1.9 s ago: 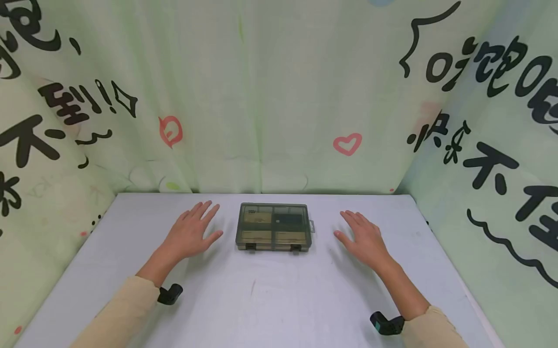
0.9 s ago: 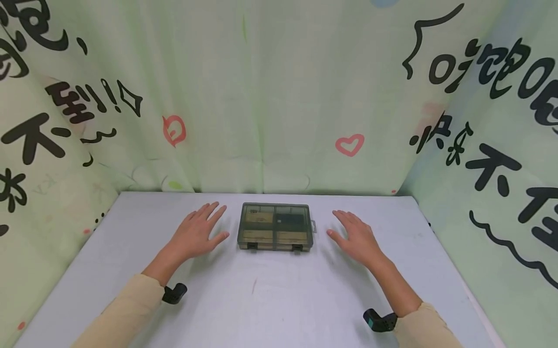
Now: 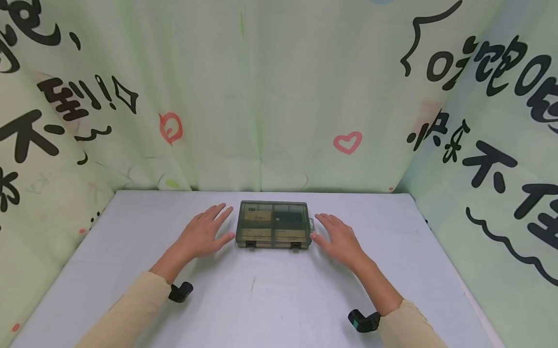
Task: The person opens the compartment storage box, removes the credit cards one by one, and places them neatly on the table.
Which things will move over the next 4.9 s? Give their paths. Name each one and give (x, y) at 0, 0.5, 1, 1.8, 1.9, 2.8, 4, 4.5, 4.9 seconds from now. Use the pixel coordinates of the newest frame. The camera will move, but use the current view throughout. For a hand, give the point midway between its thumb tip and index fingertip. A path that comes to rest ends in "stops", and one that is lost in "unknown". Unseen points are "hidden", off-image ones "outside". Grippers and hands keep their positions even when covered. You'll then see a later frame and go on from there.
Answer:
right hand: (320, 224) (313, 225) (307, 227) (305, 227) (306, 226) (308, 225) (303, 224) stops

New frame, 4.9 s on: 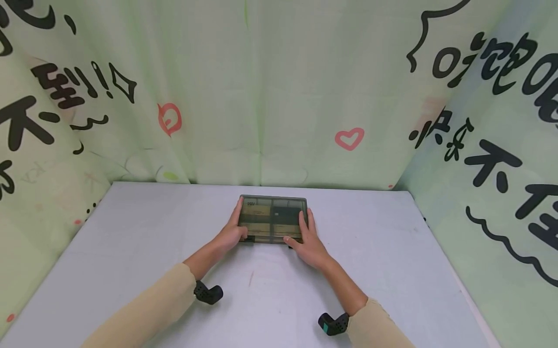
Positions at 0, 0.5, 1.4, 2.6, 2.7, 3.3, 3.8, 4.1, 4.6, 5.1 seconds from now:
right hand: (300, 223) (300, 222) (302, 223) (314, 217) (315, 212) (318, 198) (316, 188) (313, 193) (312, 207) (308, 220)

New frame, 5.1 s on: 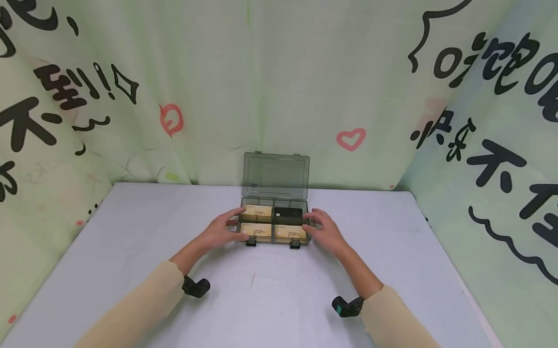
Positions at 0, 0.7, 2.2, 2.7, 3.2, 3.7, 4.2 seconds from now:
yellow credit card: (290, 231) (290, 231) (291, 232) (297, 221) (311, 217) (325, 214) (332, 220)
right hand: (310, 221) (302, 227) (308, 226) (317, 216) (329, 214) (342, 210) (348, 213)

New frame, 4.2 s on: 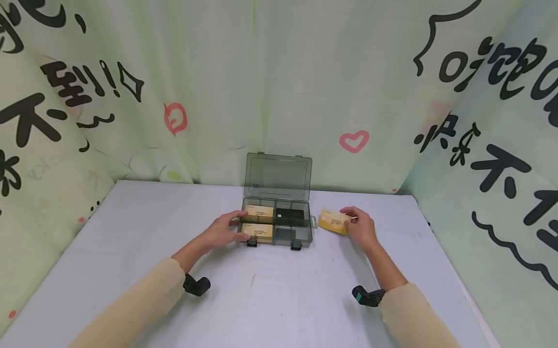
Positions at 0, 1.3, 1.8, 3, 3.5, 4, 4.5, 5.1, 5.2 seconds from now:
right hand: (349, 215) (336, 218) (334, 216) (310, 212) stops

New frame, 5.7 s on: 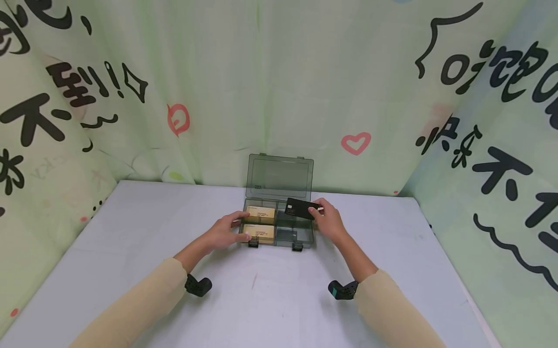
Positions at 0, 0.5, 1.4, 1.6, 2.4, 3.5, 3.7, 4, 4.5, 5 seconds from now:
black credit card: (302, 209) (314, 214) (331, 222) (334, 223) (328, 240) (331, 244) stops
right hand: (317, 206) (330, 212) (349, 219) (351, 221) (343, 235) (344, 233) (339, 227) (332, 223) (319, 220) (306, 221)

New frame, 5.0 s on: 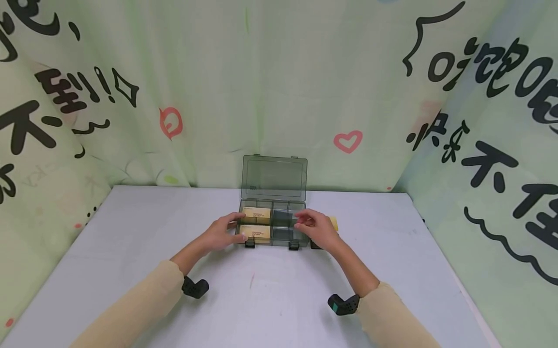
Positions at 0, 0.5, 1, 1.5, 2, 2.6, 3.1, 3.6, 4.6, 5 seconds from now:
yellow credit card: (255, 232) (255, 232) (255, 232) (255, 232) (255, 232) (255, 232) (255, 232) (255, 230) (257, 226) (269, 217)
right hand: (302, 220) (291, 224) (282, 226) (275, 226) (275, 226) (272, 228) (271, 228) (272, 226) (278, 223) (287, 216)

